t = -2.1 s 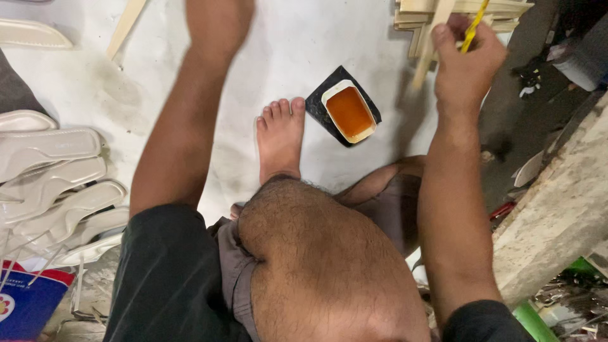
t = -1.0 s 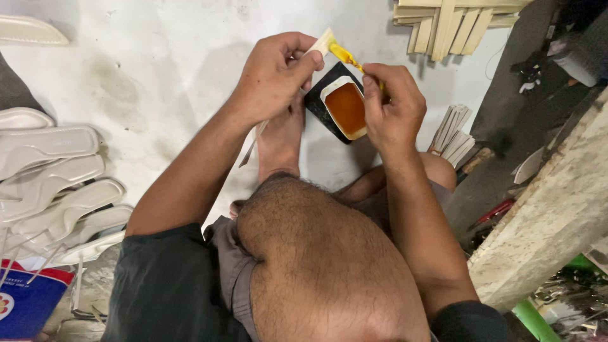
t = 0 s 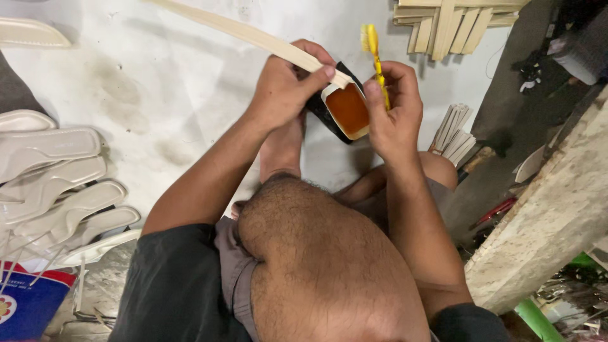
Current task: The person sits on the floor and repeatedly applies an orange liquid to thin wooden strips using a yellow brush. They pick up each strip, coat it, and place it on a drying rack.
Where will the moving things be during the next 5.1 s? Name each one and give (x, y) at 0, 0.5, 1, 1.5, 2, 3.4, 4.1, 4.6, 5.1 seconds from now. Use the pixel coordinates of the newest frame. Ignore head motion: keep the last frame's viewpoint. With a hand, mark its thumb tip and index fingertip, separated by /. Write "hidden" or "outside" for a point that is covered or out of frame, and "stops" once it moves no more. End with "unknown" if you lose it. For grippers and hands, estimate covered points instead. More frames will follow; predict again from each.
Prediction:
yellow toothbrush: (377, 65) (374, 74) (360, 84) (398, 84) (520, 39) (493, 33) (427, 87) (428, 120) (445, 133)
long beige strip: (249, 35) (232, 35) (237, 35) (366, 50) hidden hidden hidden hidden hidden
bundle of thin white strips: (461, 148) (461, 148) (461, 148) (461, 148) hidden (501, 48) (332, 120) (403, 121) (390, 138)
left hand: (334, 72)/(331, 66) (321, 58)/(315, 53) (325, 64)/(320, 58) (361, 133)/(358, 72) (480, 327)/(483, 304) (389, 246)/(384, 217) (332, 128)/(320, 107) (390, 115)/(378, 104) (370, 139)/(360, 121)
right hand: (369, 84)/(373, 73) (376, 85)/(378, 73) (368, 94)/(370, 84) (378, 96)/(382, 90) (496, 35)/(522, 22) (458, 54)/(481, 33) (395, 95)/(402, 85) (424, 122)/(429, 100) (378, 93)/(379, 84)

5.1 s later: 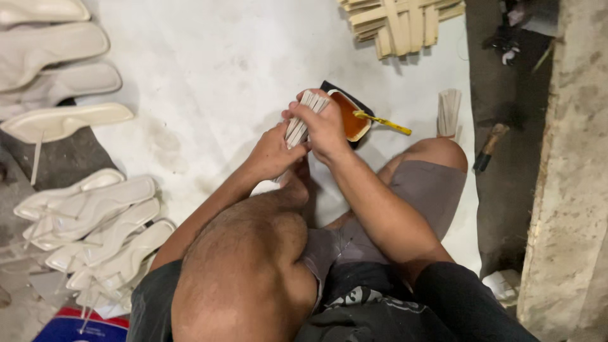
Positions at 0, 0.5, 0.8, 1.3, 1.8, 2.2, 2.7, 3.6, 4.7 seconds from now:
yellow toothbrush: (382, 122) (382, 122) (382, 122) (382, 122) (382, 122) (382, 122) (382, 122) (382, 122) (353, 115)
bundle of thin white strips: (295, 136) (276, 111) (277, 111) (278, 98) (306, 108) (367, 77) (339, 94) (317, 107) (219, 79)
left hand: (307, 145)/(302, 133) (300, 128)/(301, 119) (294, 141)/(292, 137) (286, 150)/(286, 140) (289, 161)/(289, 123) (287, 127)/(286, 85) (305, 155)/(310, 135) (141, 80)/(109, 64) (226, 105)/(206, 80)
right hand: (295, 103)/(299, 96) (284, 85)/(285, 83) (298, 76)/(292, 86) (288, 87)/(291, 82) (320, 98)/(325, 98) (388, 64)/(391, 71) (359, 78)/(362, 85) (328, 93)/(337, 90) (353, 122)/(358, 116)

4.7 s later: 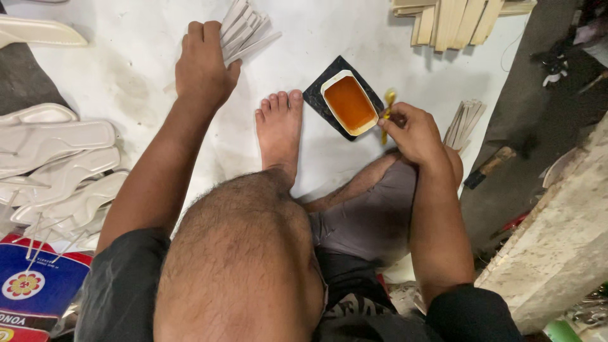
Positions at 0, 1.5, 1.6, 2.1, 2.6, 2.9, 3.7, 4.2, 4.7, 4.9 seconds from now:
yellow toothbrush: (387, 116) (413, 55) (418, 55) (397, 70) (405, 61) (397, 74) (379, 134) (367, 103) (367, 92) (341, 118)
bundle of thin white strips: (239, 34) (242, 51) stops
pair of thin white strips: hidden (317, 117) (318, 116) (309, 127) (304, 124) (305, 126) (283, 88) (296, 131) (304, 126) (307, 82)
left hand: (236, 66)/(217, 29) (312, 110)/(309, 133) (313, 112)/(310, 133) (325, 93)/(339, 104) (325, 108)/(326, 93) (330, 109)/(327, 93) (304, 62)/(295, 42) (329, 109)/(323, 71) (330, 103)/(322, 61) (312, 48)/(297, 27)
right hand: (382, 122)/(387, 115) (360, 80)/(359, 73) (362, 80)/(361, 73) (349, 95)/(346, 95) (354, 89)/(349, 77) (348, 91)/(348, 83) (394, 138)/(390, 129) (375, 116)/(377, 106) (373, 107)/(375, 95) (326, 133)/(325, 122)

